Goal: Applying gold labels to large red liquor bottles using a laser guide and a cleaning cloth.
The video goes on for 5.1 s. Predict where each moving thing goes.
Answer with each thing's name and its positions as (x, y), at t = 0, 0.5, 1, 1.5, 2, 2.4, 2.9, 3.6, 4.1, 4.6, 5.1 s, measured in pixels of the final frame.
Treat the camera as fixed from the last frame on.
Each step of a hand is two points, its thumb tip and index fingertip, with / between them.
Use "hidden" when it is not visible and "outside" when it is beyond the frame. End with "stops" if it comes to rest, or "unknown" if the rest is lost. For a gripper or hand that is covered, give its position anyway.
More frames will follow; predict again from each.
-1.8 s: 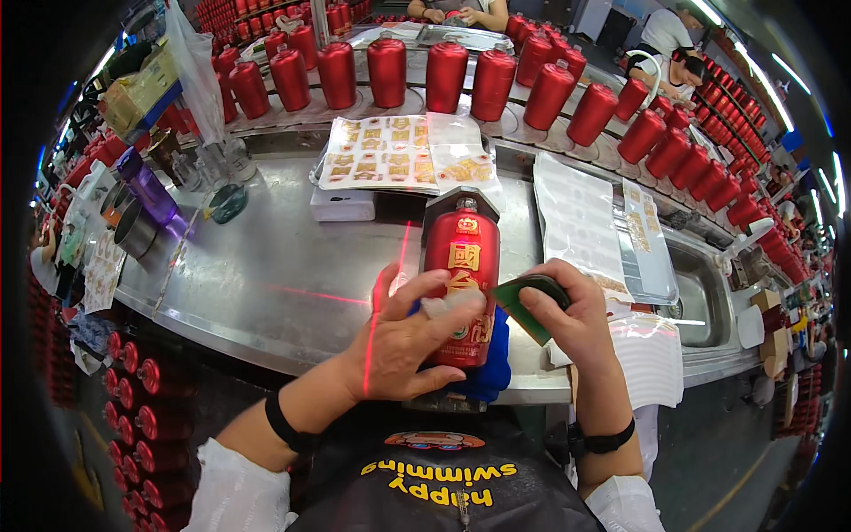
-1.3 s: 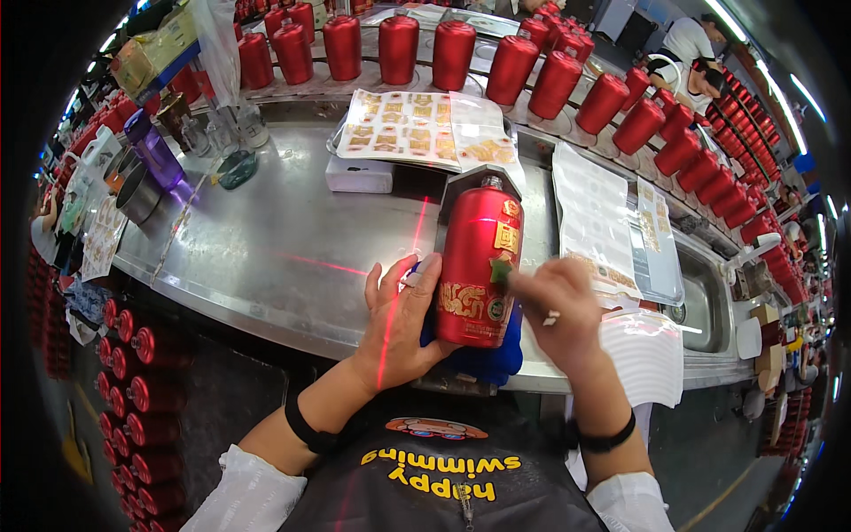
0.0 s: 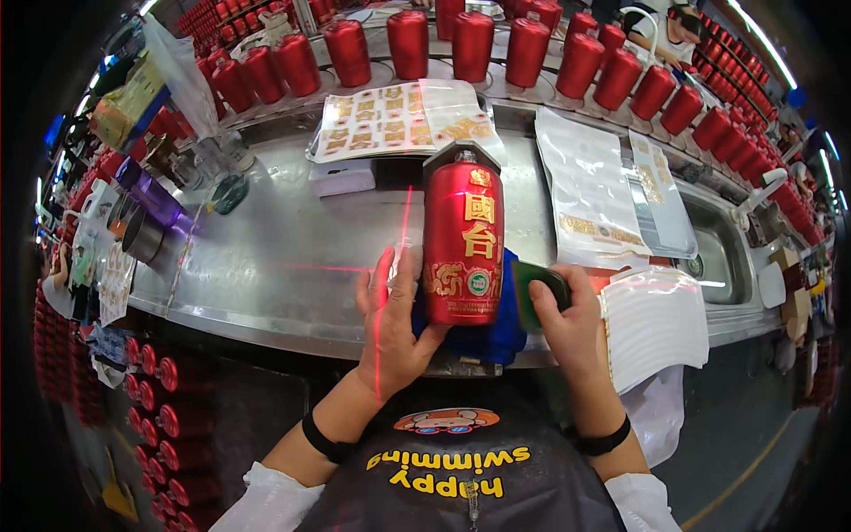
green squeegee card: (537, 293) (498, 293) (483, 326) (498, 306) (531, 287) (538, 285) (538, 284) (538, 286) (535, 269) stops
left hand: (455, 318)/(410, 251) (455, 321)/(417, 252) (467, 320)/(416, 248) (472, 325)/(420, 238) (439, 269)/(429, 237) (406, 250)/(407, 217) (415, 246)/(425, 217) (433, 275)/(430, 255) (431, 267)/(421, 260) (431, 270)/(425, 265) (431, 260)/(427, 264)
right hand: (529, 285)/(540, 278) (478, 336)/(472, 308) (478, 334)/(466, 308) (496, 309)/(494, 290) (523, 283)/(530, 280) (530, 278)/(538, 277) (528, 280)/(537, 279) (531, 281)/(540, 279) (537, 280)/(528, 256) (524, 287)/(503, 275) (526, 287)/(506, 273)

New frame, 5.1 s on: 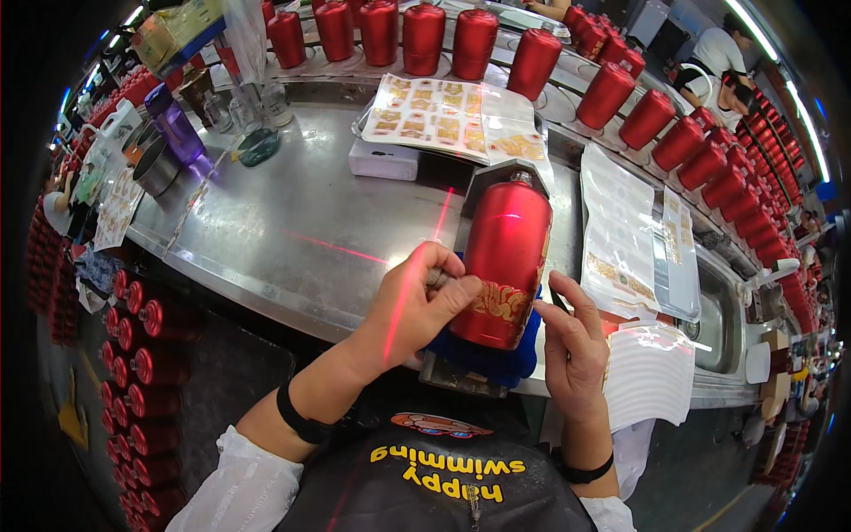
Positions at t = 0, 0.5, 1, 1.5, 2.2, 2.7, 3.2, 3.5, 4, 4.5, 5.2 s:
large red liquor bottle with gold characters: (504, 263) (505, 260) (506, 253) (505, 261) (509, 254) (503, 256) (491, 256) (484, 254) (481, 251) stops
green squeegee card: (561, 306) (559, 305) (557, 304) (554, 303) (558, 318) (541, 341) hidden hidden hidden hidden (679, 507)
white cover paper sheet: (652, 372) (652, 372) (652, 372) (652, 372) (652, 372) (652, 372) (652, 372) (652, 372) (666, 381) (668, 383) (710, 448)
left hand: (470, 275)/(461, 277) (471, 282)/(462, 299) (494, 348)/(518, 299) (464, 334)/(450, 266) (489, 346)/(496, 284) (478, 342)/(487, 279) (467, 333)/(452, 266) (462, 329)/(443, 260) (459, 325)/(440, 258) (457, 322)/(441, 256) (453, 319)/(438, 256)
right hand: (551, 322)/(537, 305) (508, 344)/(509, 301) (508, 338)/(518, 291) (541, 307)/(551, 283) (553, 311)/(559, 301) (526, 345)/(536, 322) (641, 397)/(647, 379) (597, 431)/(621, 412) (597, 433)/(614, 421) (603, 427)/(613, 424) (691, 506)/(690, 504)

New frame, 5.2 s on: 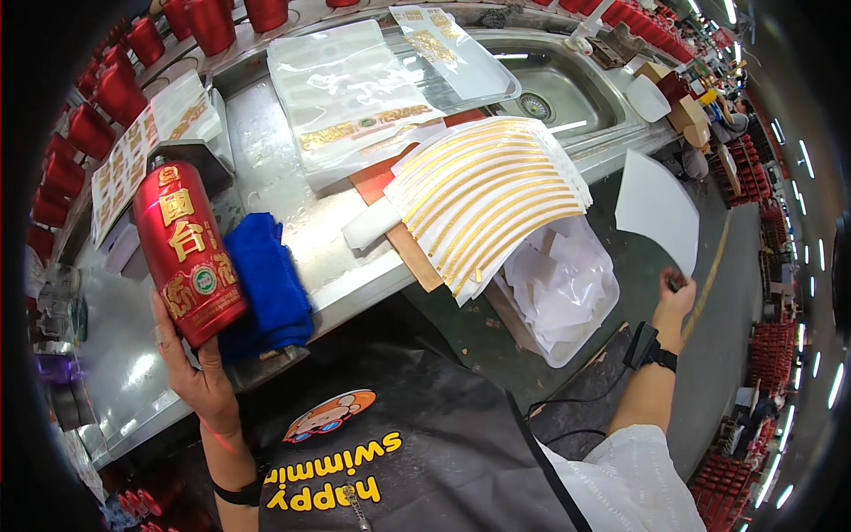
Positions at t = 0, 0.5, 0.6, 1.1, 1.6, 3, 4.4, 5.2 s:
green squeegee card: (674, 283) hidden hidden hidden hidden (359, 191) (285, 277) (283, 273)
left hand: (205, 331)/(159, 296) (205, 329)/(155, 297) (210, 330)/(159, 294) (217, 333)/(164, 296) (197, 331)/(152, 294) (242, 319)/(177, 275) (220, 315)/(189, 303) (205, 318)/(184, 302)
right hand: (687, 275)/(684, 273) (559, 181)/(543, 161) (489, 153)/(456, 138) (435, 170)/(426, 148) (404, 171)/(400, 166) (324, 211)/(329, 204) (260, 298)/(271, 288) (257, 293)/(267, 283)

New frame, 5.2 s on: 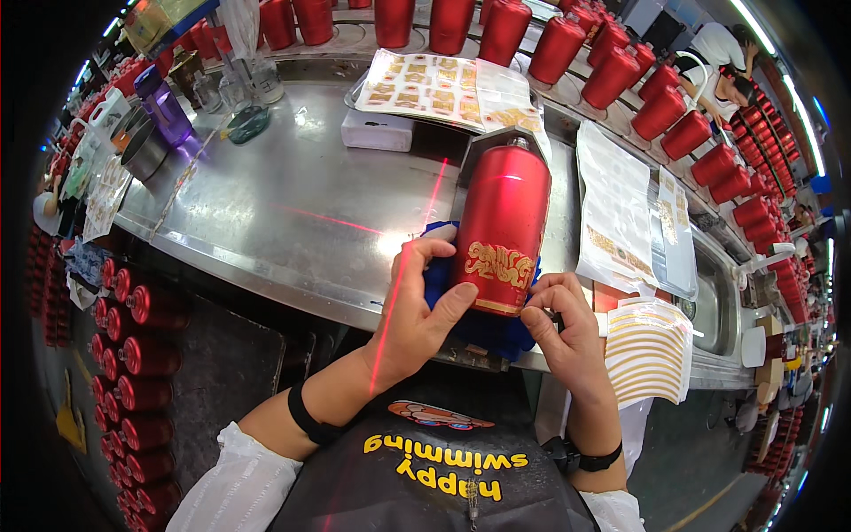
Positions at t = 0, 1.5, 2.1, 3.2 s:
green squeegee card: (555, 319) (573, 320) (571, 319) (564, 315)
thin gold label strip: (497, 307) (519, 310) (510, 308) (504, 308)
left hand: (471, 290)/(450, 255) (461, 324)/(476, 329) (459, 324)/(482, 333) (455, 333)/(470, 333)
right hand: (522, 312)/(531, 312) (543, 325)/(555, 331) (544, 319)/(549, 327) (538, 318)/(543, 323)

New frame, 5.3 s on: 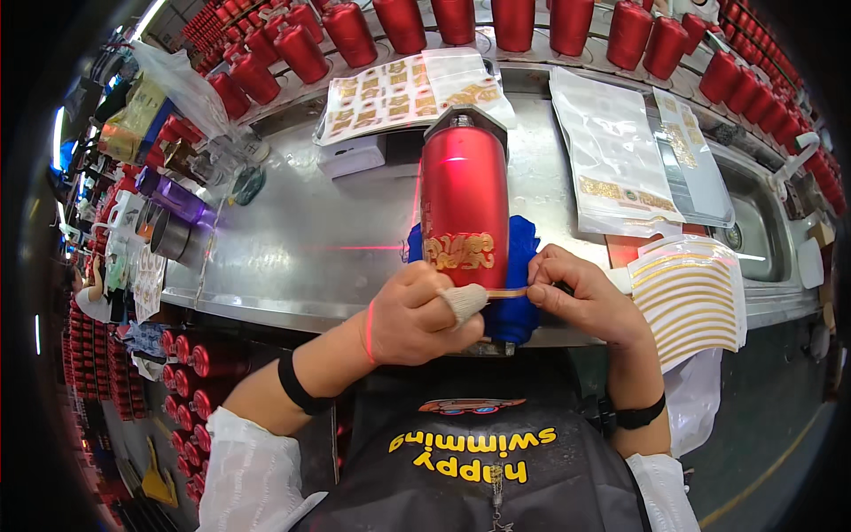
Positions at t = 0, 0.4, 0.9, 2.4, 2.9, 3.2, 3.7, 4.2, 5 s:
green squeegee card: (561, 287) (562, 287) (559, 288) (546, 289) (538, 294) (536, 295) (571, 283) (565, 279) (525, 280)
thin gold label strip: (503, 293) (508, 289) (510, 290) (499, 292) (486, 294) (476, 294) hidden hidden (470, 288)
left hand: (453, 322)/(471, 327) (458, 319)/(476, 324) (463, 323)/(481, 321) (459, 321)/(480, 327) (461, 318)/(473, 315) (469, 301)/(457, 279) (477, 328)/(503, 315) (479, 317)/(510, 298) (474, 292)/(430, 220)
right hand: (530, 297)/(542, 299) (529, 294)/(544, 298) (524, 298)/(536, 299) (510, 297)/(524, 294) (507, 303)/(522, 298) (508, 305)/(520, 297) (571, 272)/(577, 220) (569, 265)/(567, 245) (518, 267)/(529, 257)

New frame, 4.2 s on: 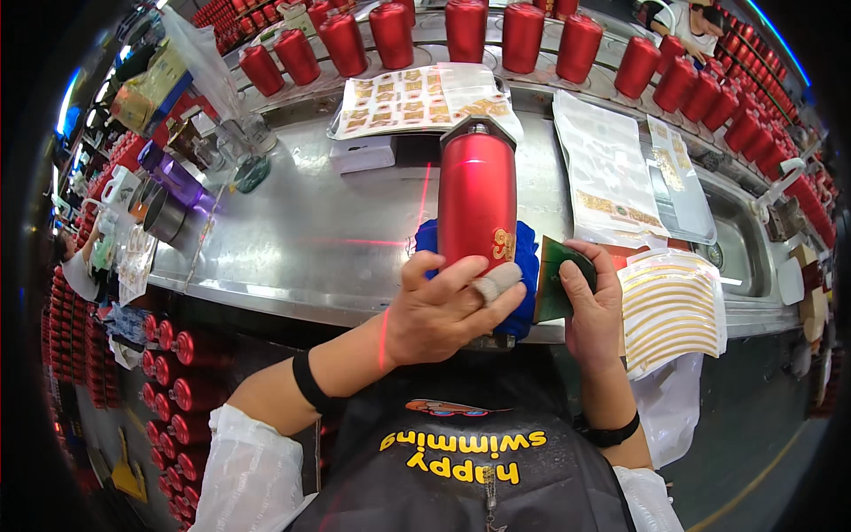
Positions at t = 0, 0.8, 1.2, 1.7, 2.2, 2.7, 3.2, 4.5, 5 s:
green squeegee card: (562, 277) (526, 276) (531, 276) (529, 278) (527, 280) (526, 280) hidden hidden (609, 219)
small square gold label: hidden hidden hidden hidden hidden hidden hidden (616, 160) (563, 212)
left hand: (483, 308)/(513, 290) (477, 286)/(444, 214) (482, 290)/(456, 213) (486, 289)/(449, 203) (482, 295)/(440, 209) (475, 290)/(436, 214) (486, 308)/(509, 300) (473, 296)/(481, 248) (466, 307)/(474, 281)
right hand: (567, 263)/(565, 246) (521, 263)/(530, 256) (529, 262)/(536, 255) (525, 263)/(534, 255) (521, 266)/(531, 256) (522, 268)/(528, 261) (634, 243)/(617, 224) (625, 165)/(633, 166) (571, 212)/(579, 212)

